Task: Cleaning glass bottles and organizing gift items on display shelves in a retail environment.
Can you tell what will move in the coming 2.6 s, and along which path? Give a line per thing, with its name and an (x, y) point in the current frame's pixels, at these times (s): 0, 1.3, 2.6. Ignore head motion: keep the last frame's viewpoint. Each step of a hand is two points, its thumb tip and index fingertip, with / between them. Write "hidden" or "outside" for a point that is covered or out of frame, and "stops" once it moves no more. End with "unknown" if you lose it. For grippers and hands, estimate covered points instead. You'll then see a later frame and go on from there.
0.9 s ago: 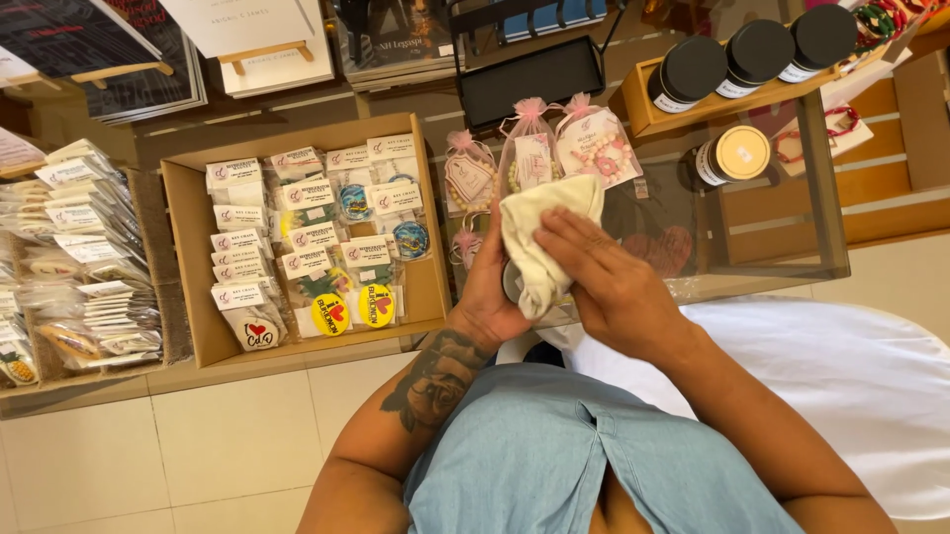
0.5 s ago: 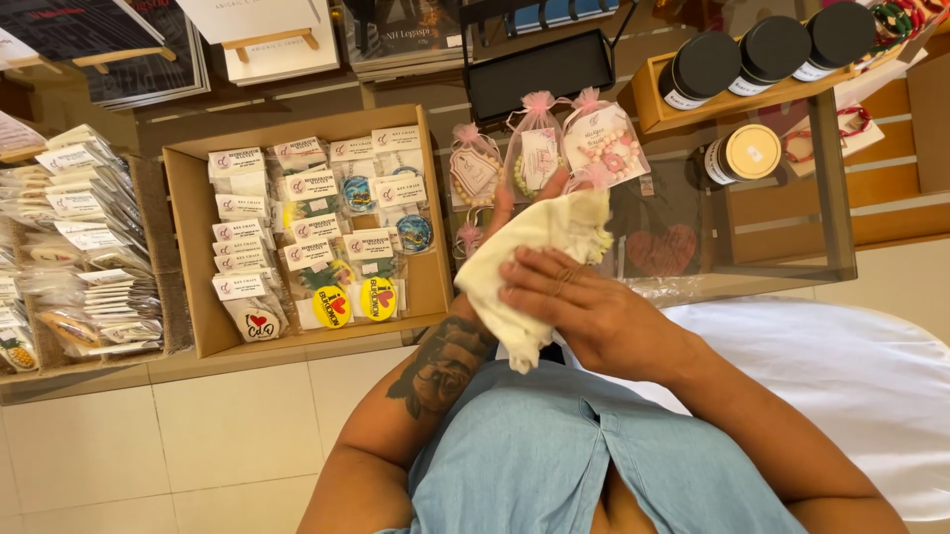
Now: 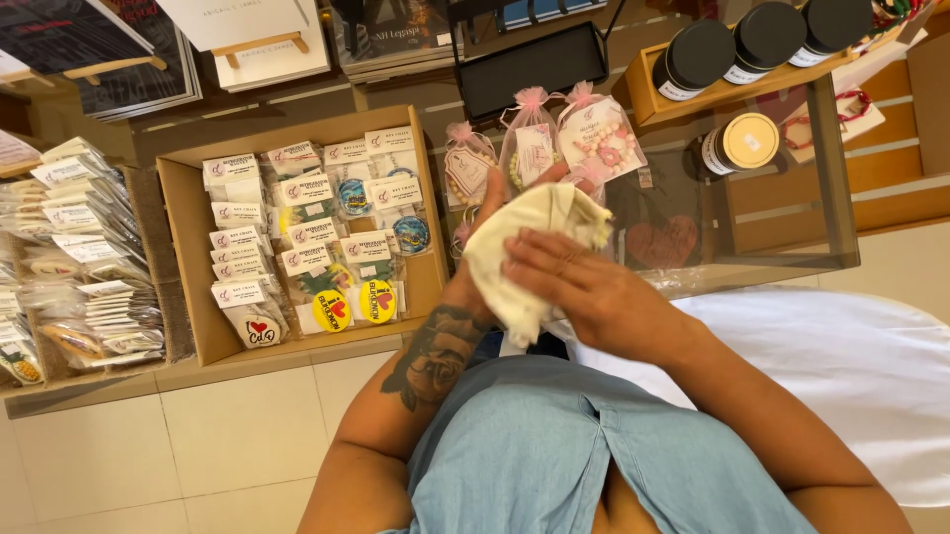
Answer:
cream cleaning cloth: (530, 252) (579, 234) (566, 235)
small clear glass jar: hidden (533, 217) (492, 227)
left hand: (490, 172)/(561, 173) (539, 213)/(528, 172) (459, 62)/(459, 77)
right hand: (552, 275)/(513, 264) (599, 254)/(583, 213) (588, 266)/(574, 219)

